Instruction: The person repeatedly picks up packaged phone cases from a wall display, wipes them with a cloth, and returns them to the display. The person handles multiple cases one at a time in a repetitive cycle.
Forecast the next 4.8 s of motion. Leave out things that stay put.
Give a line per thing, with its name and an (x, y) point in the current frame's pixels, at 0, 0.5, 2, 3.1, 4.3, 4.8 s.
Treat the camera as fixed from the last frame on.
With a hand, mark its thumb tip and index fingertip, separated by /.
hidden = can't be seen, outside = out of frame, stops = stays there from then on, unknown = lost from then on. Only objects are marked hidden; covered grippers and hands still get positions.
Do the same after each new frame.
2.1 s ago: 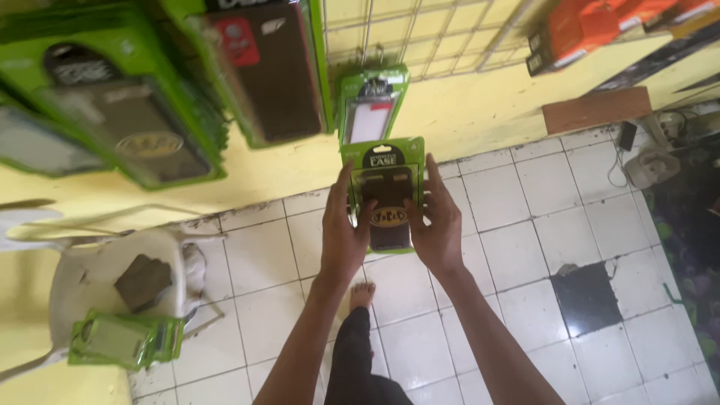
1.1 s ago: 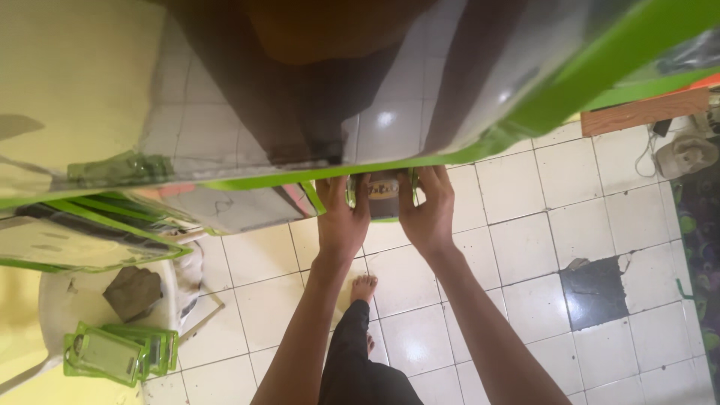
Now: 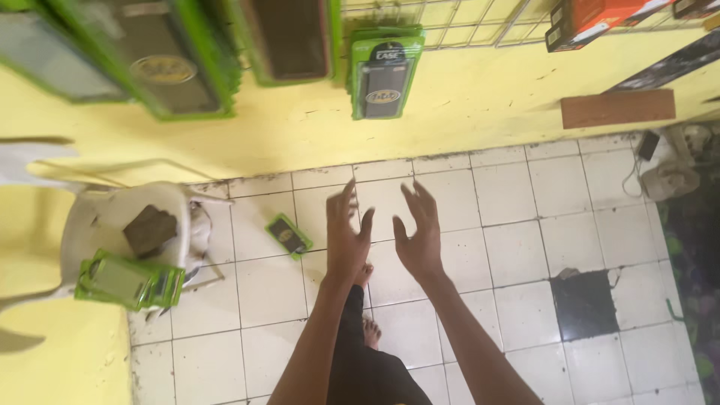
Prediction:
packaged pale green phone case: (116, 280) (116, 280) (143, 290) (108, 323) (208, 297) (288, 353)
dark gray cloth: (150, 230) (150, 230) (150, 230) (161, 244) (209, 396) (299, 328)
left hand: (372, 210)/(355, 179) (226, 361)/(208, 343) (172, 306)/(154, 308) (121, 336)/(119, 316) (162, 315)/(203, 287) (263, 343)/(273, 300)
right hand: (398, 219)/(406, 185) (312, 347)/(304, 322) (185, 301)/(176, 275) (185, 243)/(187, 230) outside/(216, 395) (310, 340)/(311, 308)

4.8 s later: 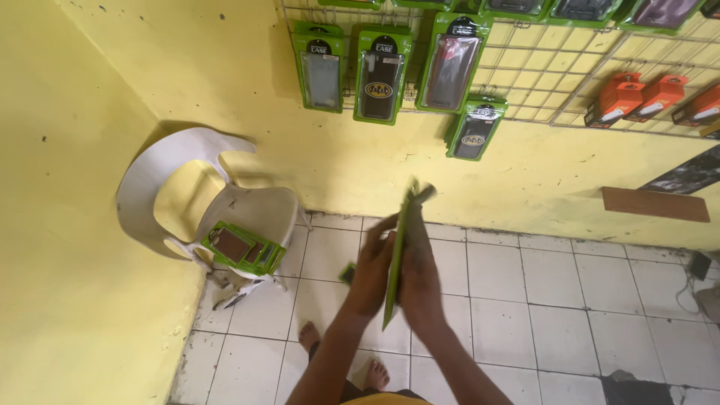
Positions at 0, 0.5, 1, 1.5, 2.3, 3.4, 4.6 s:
packaged pale green phone case: (397, 256) (390, 257) (339, 223) (308, 261) (263, 303) (384, 244) (489, 133)
dark gray cloth: (416, 225) (427, 198) (345, 239) (314, 283) (287, 218) (267, 206) (267, 206)
left hand: (384, 240)/(389, 220) (372, 249)/(388, 237) (312, 226)/(341, 216) (276, 265)/(300, 257) (219, 280)/(244, 278) (359, 242)/(346, 200) (498, 129)/(488, 83)
right hand: (418, 244)/(415, 233) (426, 228)/(430, 204) (336, 292)/(323, 254) (312, 329)/(294, 304) (273, 238)/(274, 220) (397, 226)/(388, 225) (526, 125)/(539, 79)

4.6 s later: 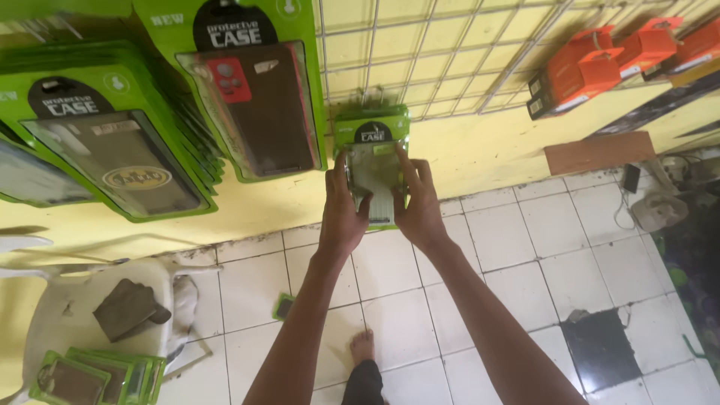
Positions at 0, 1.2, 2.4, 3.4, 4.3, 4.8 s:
packaged pale green phone case: (375, 177) (362, 156) stops
packaged ribbed maroon phone case: (70, 382) (70, 382) (70, 382) (131, 355) (83, 377) (9, 394)
dark gray cloth: (129, 309) (129, 309) (129, 309) (129, 309) (162, 282) (79, 283)
left hand: (370, 200)/(342, 150) (317, 394)/(308, 372) outside (147, 372)/(137, 379) (73, 385)/(79, 372) outside/(4, 374)
right hand: (400, 192)/(399, 143) (414, 373)/(411, 353) outside (137, 365)/(143, 341) (184, 291)/(187, 285) (99, 283)/(122, 278)

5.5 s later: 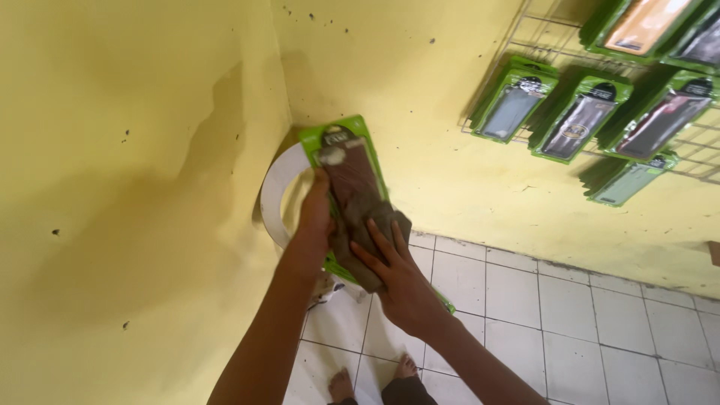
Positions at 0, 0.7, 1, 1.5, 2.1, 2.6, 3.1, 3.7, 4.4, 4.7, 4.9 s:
packaged ribbed maroon phone case: (350, 186) (366, 240) (353, 263) (343, 226) (349, 228) (323, 290) (331, 312) (440, 315) (644, 377) (679, 340) (687, 293)
dark gray cloth: (369, 242) (390, 247) (434, 260) (347, 215) (395, 224) (404, 288) (379, 254) stops
left hand: (317, 168)/(343, 166) (364, 230)/(369, 215) (338, 245)/(359, 243) (329, 212)/(350, 203) (328, 221)/(332, 204) (311, 278)/(309, 273) (320, 298)/(323, 298) (431, 304)/(430, 297) (616, 347)/(612, 345) (648, 316)/(641, 314) (660, 270)/(654, 268)
right hand: (388, 285)/(359, 251) (403, 250)/(395, 253) (454, 248)/(444, 244) (352, 260)/(341, 218) (378, 253)/(383, 233) (407, 277)/(410, 279) (362, 301)/(363, 290) (459, 311)/(457, 304) (670, 378)/(660, 366) (708, 346)/(704, 333) (710, 298)/(708, 288)

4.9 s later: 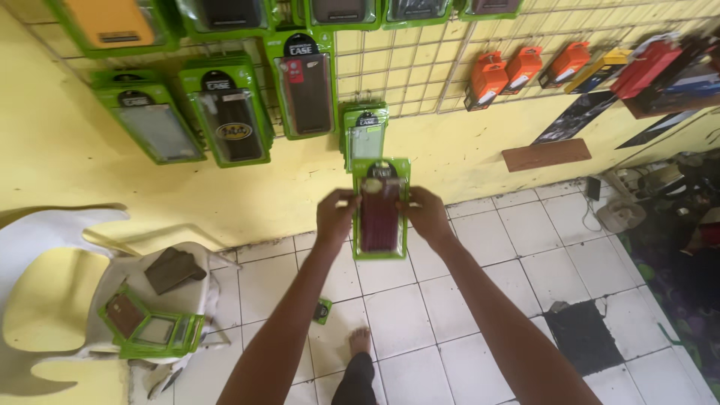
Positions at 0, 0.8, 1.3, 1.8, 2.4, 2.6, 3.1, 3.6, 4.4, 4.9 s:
packaged ribbed maroon phone case: (380, 209) (365, 181) (362, 175) (354, 167) stops
packaged smooth dark red phone case: (124, 314) (124, 314) (124, 314) (124, 314) (124, 314) (124, 314) (124, 314) (136, 351) (77, 370) outside
dark gray cloth: (173, 270) (173, 270) (173, 270) (173, 270) (173, 270) (173, 270) (173, 270) (173, 270) (174, 300) (40, 360)
left hand: (359, 198)/(358, 197) (345, 169)/(339, 174) (343, 176)/(335, 176) (312, 234)/(308, 231) outside outside outside (136, 372)/(130, 371) (83, 379)/(84, 369) outside/(64, 386)
right hand: (399, 204)/(400, 195) (380, 169)/(381, 168) (381, 175)/(384, 166) (386, 226)/(387, 215) (247, 344)/(244, 339) (211, 381)/(207, 374) (154, 378)/(158, 373) (177, 342)/(174, 339) (192, 320)/(174, 312) (82, 386)/(60, 372)

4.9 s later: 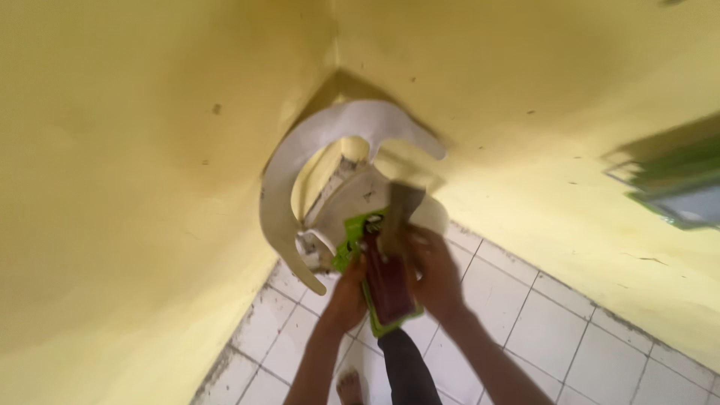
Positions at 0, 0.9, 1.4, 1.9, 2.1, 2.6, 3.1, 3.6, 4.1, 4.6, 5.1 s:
packaged smooth dark red phone case: (385, 276) (378, 296) (349, 232) (418, 303) (404, 303) (352, 251) (358, 279) (365, 275) (478, 314) outside outside
dark gray cloth: (401, 216) (459, 296) (382, 276) (433, 246) (426, 238) (376, 268) (416, 259) (403, 205) stops
left hand: (363, 260)/(369, 240) (343, 270)/(367, 256) (318, 232)/(345, 212) (389, 287)/(433, 266) (414, 311)/(423, 275) (329, 254)/(365, 241) (338, 266)/(358, 262) (354, 266)/(359, 260) (477, 358)/(474, 291) outside/(602, 393) outside
right hand: (412, 264)/(402, 237) (482, 308)/(473, 287) (385, 358)/(371, 320) (433, 314)/(439, 270) (423, 323)/(424, 276) (386, 362)/(376, 324) (429, 267)/(426, 241) (402, 259)/(411, 238) (488, 306)/(479, 297) outside outside

